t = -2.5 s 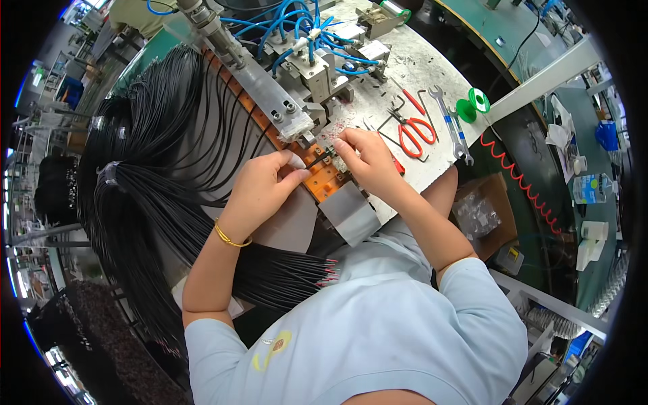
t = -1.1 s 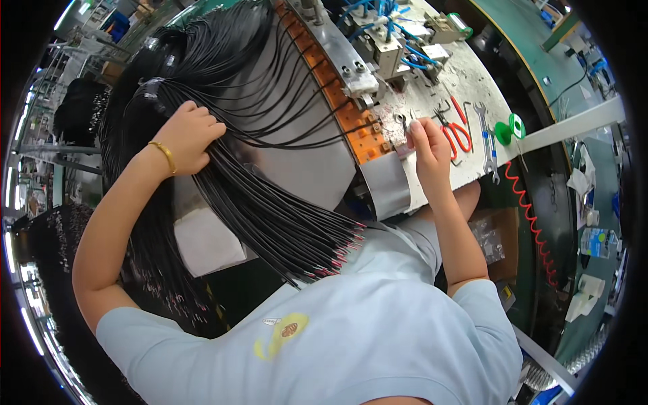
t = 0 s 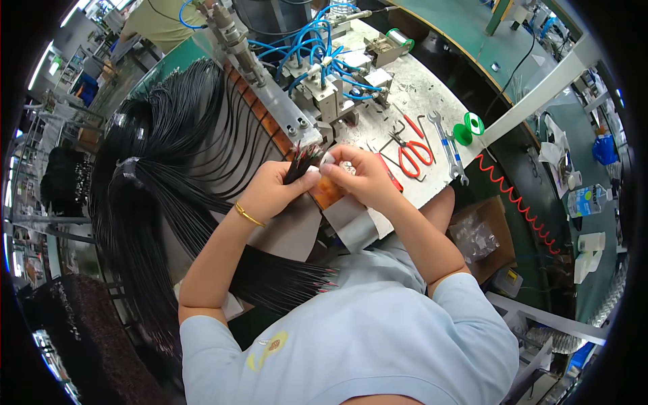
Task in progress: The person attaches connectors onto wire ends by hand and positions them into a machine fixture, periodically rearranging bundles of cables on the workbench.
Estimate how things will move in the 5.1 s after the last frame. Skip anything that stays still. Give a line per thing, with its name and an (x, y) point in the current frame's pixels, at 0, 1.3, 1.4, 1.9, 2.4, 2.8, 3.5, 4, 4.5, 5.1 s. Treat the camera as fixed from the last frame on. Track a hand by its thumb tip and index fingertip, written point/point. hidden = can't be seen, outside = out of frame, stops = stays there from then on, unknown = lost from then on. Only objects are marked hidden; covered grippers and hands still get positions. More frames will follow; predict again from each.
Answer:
left hand: (318, 177)/(309, 191) (322, 176)/(318, 177) (316, 182)/(312, 181) (309, 178)/(302, 173) (306, 182)/(300, 174) (309, 179)/(304, 174) (318, 179)/(311, 180) (313, 173)/(310, 172) (315, 174)/(307, 179) (317, 176)/(312, 178)
right hand: (323, 171)/(324, 169) (330, 167)/(332, 169) (332, 164)/(335, 167) (341, 158)/(346, 167) (334, 157)/(340, 165) (336, 157)/(340, 166) (326, 177)/(328, 171) (328, 165)/(333, 173) (340, 158)/(347, 162) (328, 174)/(329, 169)

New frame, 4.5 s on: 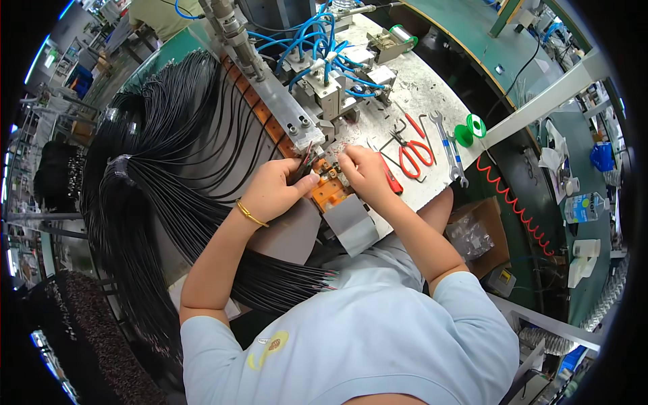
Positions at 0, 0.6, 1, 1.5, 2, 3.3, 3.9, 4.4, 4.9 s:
left hand: (314, 177)/(306, 181) (316, 179)/(312, 181) (323, 183)/(317, 182) (312, 182)/(302, 172) (317, 185)/(313, 183) (324, 179)/(321, 176) (313, 179)/(309, 182) stops
right hand: (340, 159)/(346, 163) (329, 178)/(330, 173) (334, 164)/(336, 163) (336, 162)/(344, 166) (328, 171)/(331, 166) (331, 167)/(333, 167) (338, 159)/(343, 166) (341, 160)/(346, 164) (331, 179)/(332, 174)

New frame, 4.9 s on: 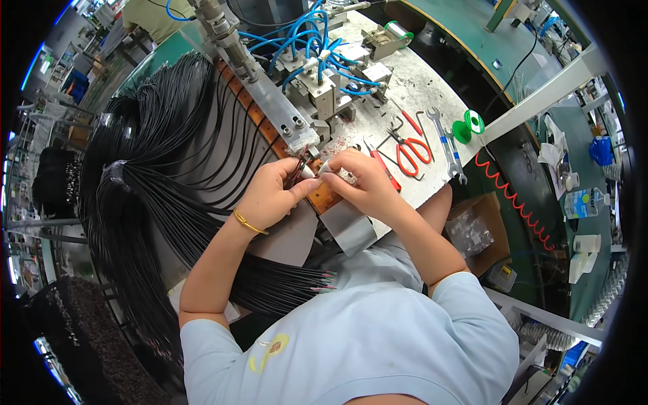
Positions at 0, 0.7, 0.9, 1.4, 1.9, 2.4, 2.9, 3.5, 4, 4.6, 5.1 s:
left hand: (316, 183)/(311, 184) (306, 179)/(302, 184) (303, 178)/(295, 182) (311, 182)/(305, 186) (312, 184)/(307, 187) (313, 181)/(309, 186) (306, 176)/(297, 177) (313, 180)/(309, 180) (316, 185)/(311, 186) (301, 177)/(292, 176) (307, 182)/(297, 177)
right hand: (327, 179)/(329, 174) (335, 160)/(337, 167) (334, 158)/(341, 164) (331, 160)/(340, 167) (324, 175)/(327, 171) (326, 179)/(327, 172) (326, 167)/(330, 167) (333, 160)/(339, 160) (328, 176)/(330, 173) (329, 171)/(334, 172) (333, 164)/(338, 169)

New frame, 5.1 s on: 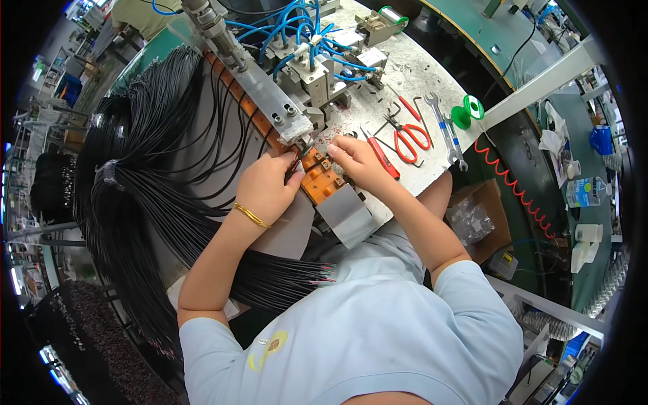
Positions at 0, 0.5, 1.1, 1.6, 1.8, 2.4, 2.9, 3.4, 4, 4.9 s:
small bunch of black cables: (292, 168) (287, 170) (283, 166) (278, 161) (280, 166) (290, 169) (288, 172) (291, 171) (278, 165) (286, 166)
left hand: (303, 173)/(292, 167) (313, 175)/(309, 184) (310, 174)/(308, 181) (298, 166)/(290, 167) (301, 170)/(296, 174) (301, 169)/(288, 164) (311, 176)/(300, 183) (306, 174)/(299, 176) (302, 165)/(299, 169) (298, 166)/(285, 160)
right hand: (329, 153)/(335, 158) (324, 163)/(327, 156) (324, 170)/(324, 161) (326, 156)/(331, 153) (326, 156)/(333, 159) (329, 152)/(336, 159) (323, 170)/(323, 163) (322, 174)/(326, 168) (325, 161)/(328, 157) (330, 151)/(335, 153)

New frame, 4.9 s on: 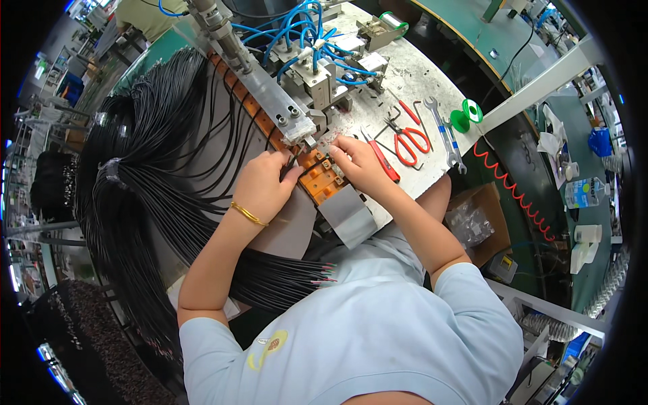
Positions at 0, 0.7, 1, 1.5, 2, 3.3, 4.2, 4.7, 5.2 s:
small bunch of black cables: (288, 167) (290, 173) (293, 173) (286, 164) (274, 156) (291, 173) (284, 161) (289, 168) (293, 170)
left hand: (300, 167)/(287, 161) (313, 175)/(307, 188) (313, 176)/(311, 184) (311, 172)/(308, 179) (297, 159)/(289, 165) (310, 181)/(305, 183) (302, 164)/(291, 166) (301, 174)/(289, 173) (314, 178)/(308, 178)
right hand: (331, 152)/(336, 154) (324, 170)/(322, 163) (326, 175)/(323, 166) (326, 167)/(327, 162) (331, 154)/(336, 155) (321, 175)/(322, 168) (328, 156)/(334, 156) (330, 151)/(335, 153) (330, 157)/(331, 151)

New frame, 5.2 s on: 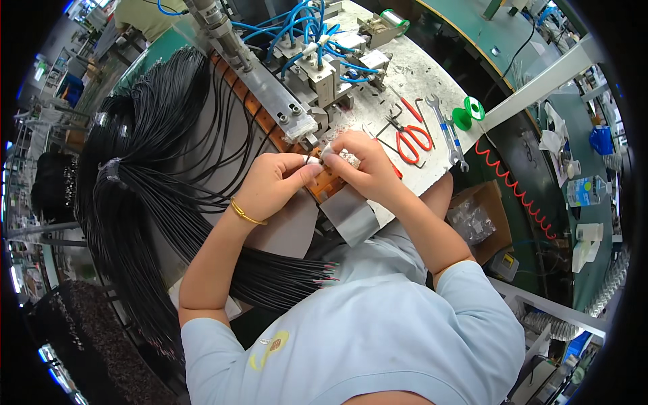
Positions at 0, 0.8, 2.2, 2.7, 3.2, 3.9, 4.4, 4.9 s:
single black cable: hidden hidden hidden (304, 166) (311, 163) (311, 166) (270, 193) hidden
small bunch of black cables: hidden hidden hidden hidden hidden hidden (326, 240) (299, 167)
left hand: (316, 176)/(310, 177) (317, 171)/(308, 171) (304, 175)/(294, 175) (308, 171)/(307, 168) (314, 172)/(311, 173) (302, 176)/(291, 173) (323, 251)/(311, 238) (313, 172)/(305, 179)
right hand: (332, 155)/(333, 150) (327, 170)/(328, 163) (330, 147)/(341, 154) (329, 152)/(334, 149) (325, 167)/(326, 160) (330, 146)/(338, 152) (348, 133)/(352, 145) (321, 159)/(325, 154)

